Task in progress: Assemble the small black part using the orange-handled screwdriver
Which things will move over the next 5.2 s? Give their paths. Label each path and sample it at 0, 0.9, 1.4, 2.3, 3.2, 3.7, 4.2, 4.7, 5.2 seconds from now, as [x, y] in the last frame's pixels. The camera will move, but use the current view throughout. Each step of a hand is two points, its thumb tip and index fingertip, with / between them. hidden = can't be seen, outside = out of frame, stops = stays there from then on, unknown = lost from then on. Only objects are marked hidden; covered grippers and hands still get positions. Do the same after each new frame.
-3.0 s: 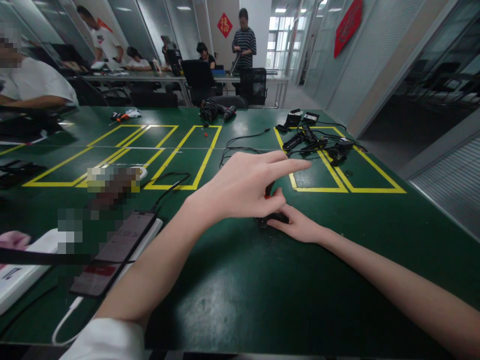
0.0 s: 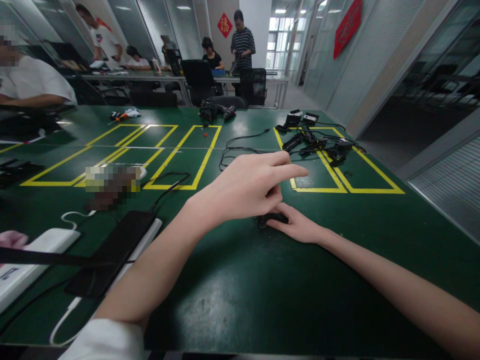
small black part: [270, 219] [273, 221] hidden hidden [282, 220] [279, 220] [275, 220] [272, 220] [271, 218]
left hand: [275, 185]/[303, 176] [278, 189]/[295, 180] [291, 194]/[301, 192] [297, 200]/[313, 203] [281, 194]/[303, 195] [297, 210]/[312, 212] [304, 198]/[307, 203] [279, 184]/[298, 179] [272, 186]/[295, 175]

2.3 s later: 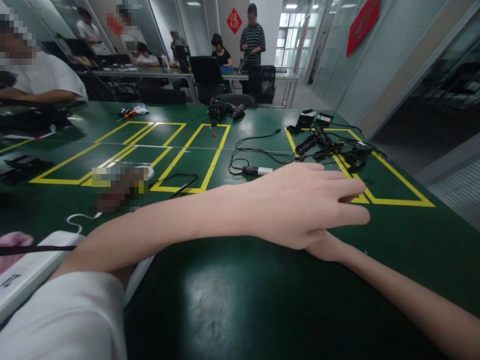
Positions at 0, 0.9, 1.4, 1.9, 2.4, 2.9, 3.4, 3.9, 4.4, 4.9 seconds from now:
small black part: hidden [301, 233] [296, 232] [291, 232] [287, 231] stops
left hand: [333, 220]/[349, 223] [311, 211]/[336, 212] [329, 231]/[348, 234] [340, 218]/[340, 223] [308, 198]/[328, 192] [299, 200]/[324, 187] [297, 194]/[319, 186] [303, 193]/[321, 186] [306, 199]/[324, 190] [305, 203]/[329, 193]

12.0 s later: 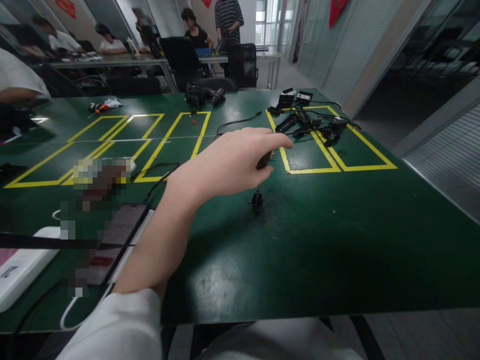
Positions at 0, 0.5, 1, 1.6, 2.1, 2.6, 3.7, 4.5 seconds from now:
orange-handled screwdriver: [263, 164] [263, 163] [261, 164] [260, 169] hidden hidden [262, 171] [260, 175]
small black part: [257, 200] [257, 200] [257, 200] [261, 199] [262, 198] hidden [263, 197] [267, 198]
left hand: [268, 165]/[292, 152] [267, 165]/[292, 151] [267, 169]/[289, 158] [265, 167]/[290, 160] [270, 160]/[289, 155] [276, 166]/[293, 164] [271, 162]/[293, 156] [262, 172]/[297, 148]

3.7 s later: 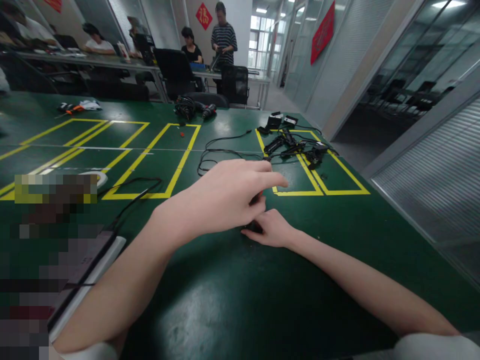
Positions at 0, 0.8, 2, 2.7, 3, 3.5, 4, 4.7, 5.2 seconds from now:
orange-handled screwdriver: [253, 202] [251, 206] [257, 202] [244, 191] [254, 191] [246, 194] hidden hidden hidden
left hand: [263, 194]/[284, 188] [253, 204]/[288, 181] [289, 146]/[274, 192] [272, 191]/[243, 173] [268, 161]/[270, 193] [278, 186]/[288, 184] [249, 187]/[272, 175] [250, 188]/[266, 183] [259, 196]/[272, 182]

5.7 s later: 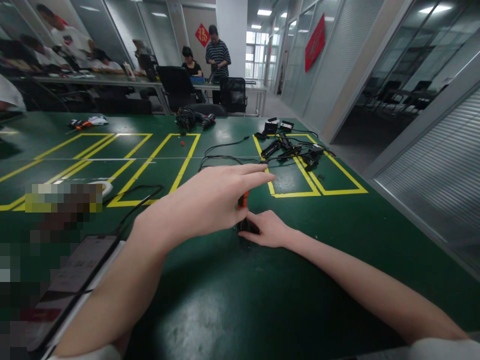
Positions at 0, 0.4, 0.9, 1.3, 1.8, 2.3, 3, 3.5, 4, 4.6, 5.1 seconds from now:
orange-handled screwdriver: [244, 201] [243, 199] [247, 198] [237, 194] [252, 193] [249, 202] [239, 213] [243, 196] [241, 188] [239, 195] [242, 200]
left hand: [246, 202]/[276, 180] [248, 201]/[277, 172] [248, 204]/[278, 181] [241, 195]/[262, 181] [249, 189]/[272, 180] [258, 190]/[277, 188] [247, 213]/[268, 204] [249, 199]/[270, 196] [246, 189]/[270, 182] [247, 196]/[272, 184] [250, 202]/[273, 186]

